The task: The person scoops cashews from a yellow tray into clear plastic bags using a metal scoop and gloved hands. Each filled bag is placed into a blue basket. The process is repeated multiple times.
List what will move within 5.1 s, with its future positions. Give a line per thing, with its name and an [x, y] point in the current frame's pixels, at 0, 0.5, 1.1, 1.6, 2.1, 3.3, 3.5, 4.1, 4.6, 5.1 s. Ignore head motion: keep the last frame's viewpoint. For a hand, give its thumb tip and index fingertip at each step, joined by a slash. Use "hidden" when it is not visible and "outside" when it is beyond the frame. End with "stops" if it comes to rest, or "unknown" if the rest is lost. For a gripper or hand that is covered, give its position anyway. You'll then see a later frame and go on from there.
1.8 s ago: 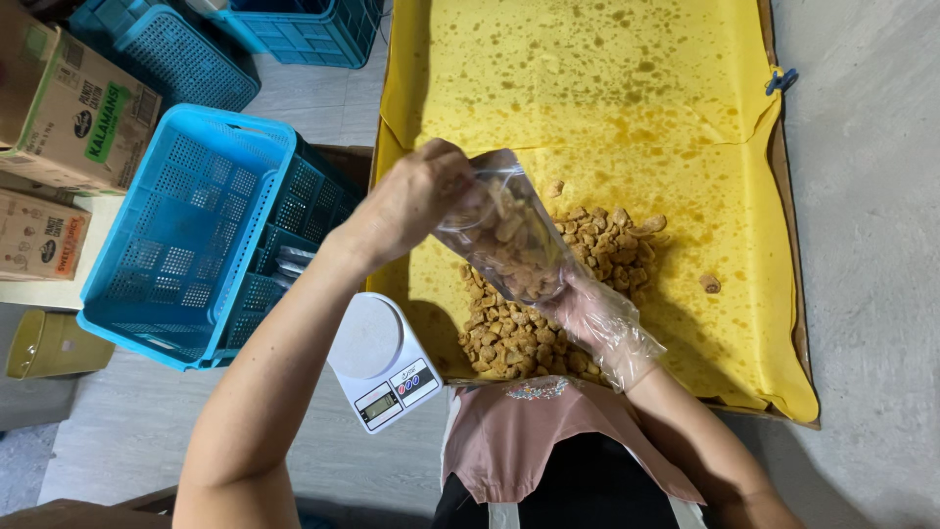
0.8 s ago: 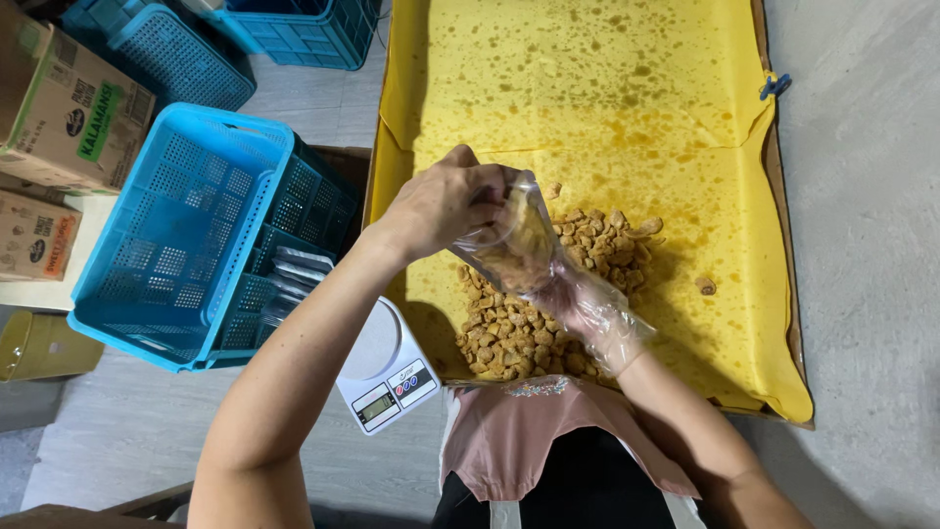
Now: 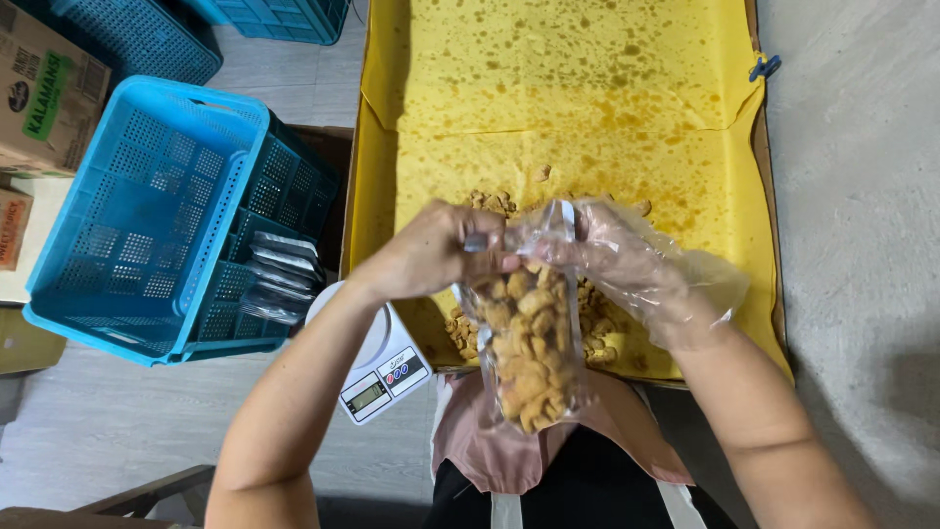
left hand: [512, 260]/[498, 264] [498, 294]/[519, 257] [520, 245]/[513, 251] [515, 281]/[540, 271] [471, 290]/[514, 293] [497, 283]/[503, 291] [507, 275]/[500, 285] [516, 290]/[506, 290] [500, 303]/[526, 308] [509, 262]/[517, 265]
right hand: [570, 254]/[531, 233] [540, 260]/[504, 237] [547, 266]/[518, 233] [532, 291]/[509, 251] [536, 279]/[505, 236] [668, 296]/[536, 250] [563, 281]/[520, 246] [543, 278]/[511, 259] [547, 281]/[518, 239] [582, 267]/[522, 241]

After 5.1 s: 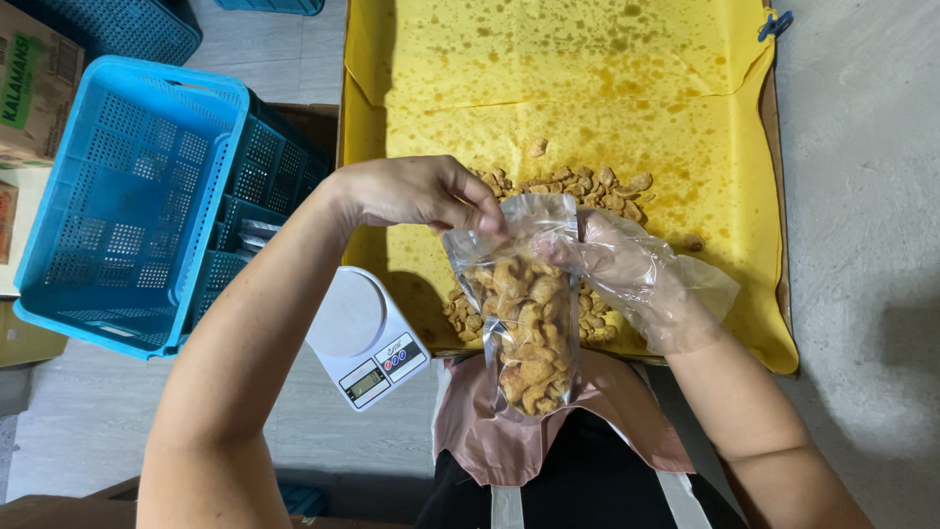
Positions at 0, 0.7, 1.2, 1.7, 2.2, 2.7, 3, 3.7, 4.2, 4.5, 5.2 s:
clear plastic pouch: [524, 309] [512, 310] [499, 317] [482, 314] [449, 313] [429, 318] [330, 316] [97, 190] [195, 167] [207, 261] [145, 283]
left hand: [500, 244]/[509, 247] [496, 230]/[492, 222] [530, 233]/[514, 231] [439, 257]/[425, 253] [481, 236]/[466, 240] [409, 276]/[416, 260] [318, 280]/[342, 277] [165, 202]/[142, 169] [239, 179]/[226, 151] [246, 271]/[234, 248] [208, 257]/[211, 263]
right hand: [574, 251]/[513, 222] [557, 209]/[522, 219] [548, 237]/[539, 237] [530, 239]/[520, 240] [513, 212]/[483, 204] [467, 231]/[469, 205] [423, 182]/[397, 214] [300, 166]/[313, 161] [326, 168]/[350, 172] [316, 184]/[333, 187] [321, 195]/[339, 196]

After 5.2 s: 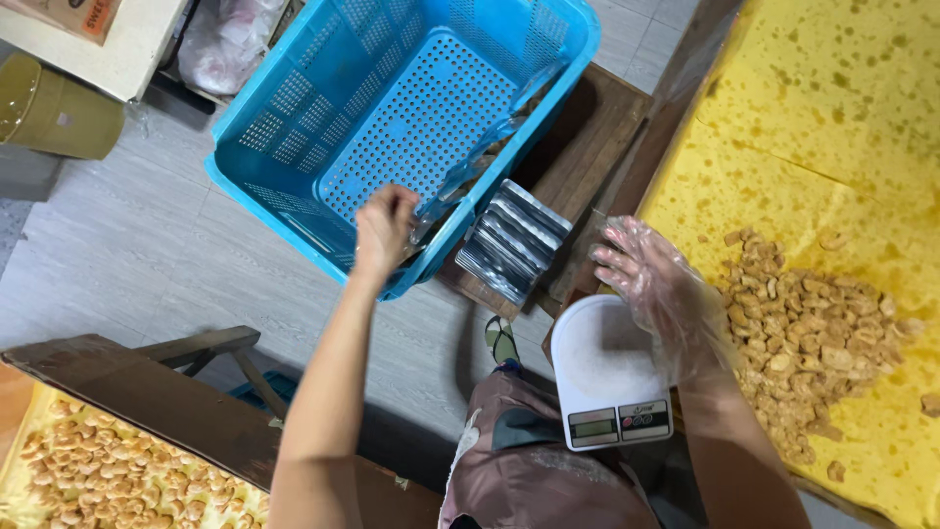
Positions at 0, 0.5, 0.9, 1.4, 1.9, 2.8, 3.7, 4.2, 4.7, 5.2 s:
clear plastic pouch: hidden hidden hidden hidden [472, 256] [806, 276] [832, 299] [886, 324] [814, 294] [826, 303]
left hand: [416, 199]/[411, 203] [597, 299]/[605, 255] [682, 354]/[714, 367] [456, 246]/[460, 253] [465, 250]/[467, 264] [786, 332]/[782, 329] [757, 311]/[838, 260] [757, 256]/[726, 207] [723, 240]/[718, 218] [750, 248]/[741, 224]
right hand: [641, 229]/[619, 220] [551, 274]/[547, 231] [539, 305]/[542, 246] [613, 261]/[626, 225] [622, 270]/[623, 246] [835, 348]/[803, 347] [856, 319]/[852, 301] outside/[918, 332] [887, 351]/[874, 339] [908, 355]/[881, 339]

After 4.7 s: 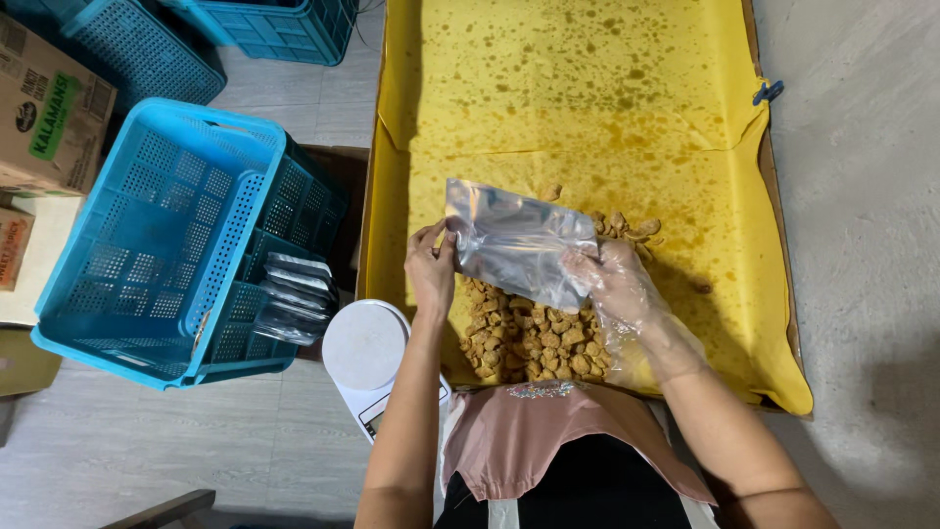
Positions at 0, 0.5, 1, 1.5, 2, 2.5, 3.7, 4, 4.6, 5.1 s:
clear plastic pouch: [520, 244] [522, 247] [541, 253] [535, 242] [454, 264] [453, 278] [569, 290] [568, 291] [521, 310] [493, 303]
handful of cashews: hidden hidden hidden hidden hidden [542, 325] [624, 283] [619, 279] hidden hidden
left hand: [453, 234]/[443, 220] [466, 231]/[454, 217] [452, 229]/[462, 245] [522, 253]/[537, 240] [424, 287]/[438, 241] [428, 302]/[441, 257] [564, 312]/[555, 261] [572, 315]/[553, 263] [512, 334]/[515, 285] [483, 330]/[480, 282]
right hand: [565, 263]/[558, 258] [561, 260]/[556, 256] [594, 263]/[586, 256] [551, 243]/[537, 229] [515, 320]/[506, 278] [540, 358]/[529, 317] [605, 272]/[617, 249] [599, 276]/[618, 234] [593, 254]/[624, 218] [585, 317]/[556, 267]

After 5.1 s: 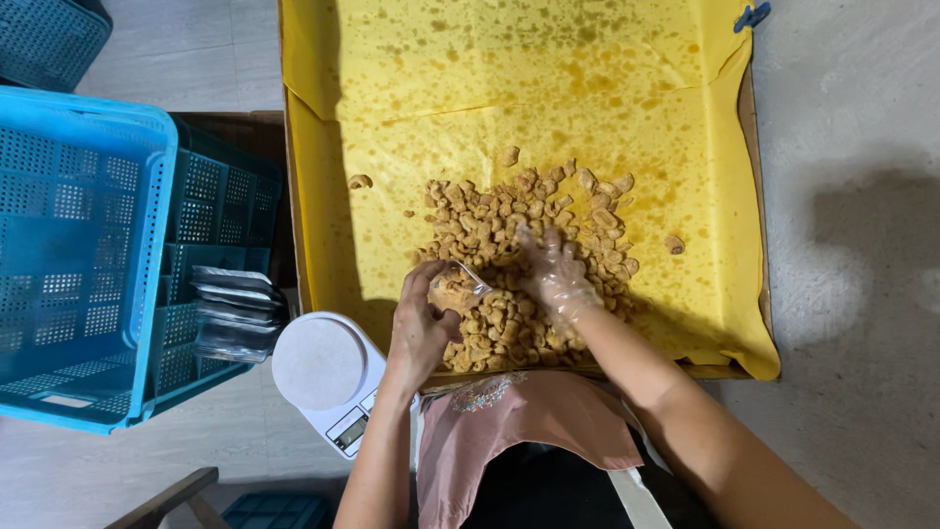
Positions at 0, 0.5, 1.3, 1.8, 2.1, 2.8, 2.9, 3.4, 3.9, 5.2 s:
clear plastic pouch: [458, 288] [454, 287] [496, 272] [554, 249] [565, 250] [484, 272] [484, 273] [479, 275] [521, 263] [539, 248]
handful of cashews: hidden [540, 264] [571, 246] [588, 240] hidden hidden hidden hidden hidden hidden
handful of cashews: hidden hidden hidden hidden hidden hidden hidden [561, 281] [611, 245] hidden
left hand: [449, 319]/[442, 266] [444, 320]/[435, 263] [498, 304]/[487, 247] [569, 266]/[539, 217] [567, 270]/[553, 221] [466, 301]/[468, 246] [464, 302]/[467, 246] [463, 305]/[462, 252] [517, 294]/[508, 235] [525, 256]/[527, 218]
right hand: [563, 280]/[529, 228] [539, 292]/[526, 244] [568, 234]/[563, 200] [602, 236]/[596, 188] [620, 219]/[597, 186] [583, 289]/[585, 240] [576, 290]/[567, 244] [557, 282]/[554, 260] [636, 220]/[611, 201] [666, 190]/[665, 172]

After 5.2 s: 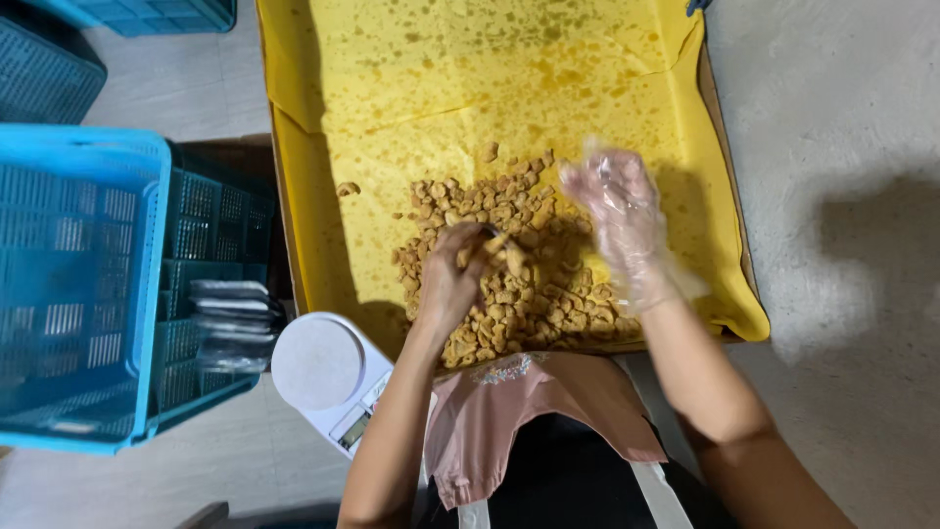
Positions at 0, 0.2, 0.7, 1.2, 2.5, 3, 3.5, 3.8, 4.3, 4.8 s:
clear plastic pouch: [496, 251] [491, 257] [480, 264] [499, 272] [251, 385] [208, 435] [194, 452] [209, 409] [314, 230] [377, 220]
left hand: [483, 261]/[481, 224] [471, 272]/[471, 234] [462, 288]/[465, 239] [500, 292]/[495, 242] [234, 438]/[211, 384] [174, 476]/[146, 438] [190, 502]/[130, 483] [202, 421]/[187, 429] [194, 220]/[191, 243] [308, 209]/[305, 193]
right hand: [602, 180]/[600, 164] [630, 230]/[640, 211] [593, 297]/[602, 278] [564, 267]/[557, 250] [586, 314]/[579, 294] [489, 306]/[468, 277] [476, 292]/[464, 265] [445, 311]/[433, 283] [421, 255]/[413, 231] [463, 240]/[446, 217]

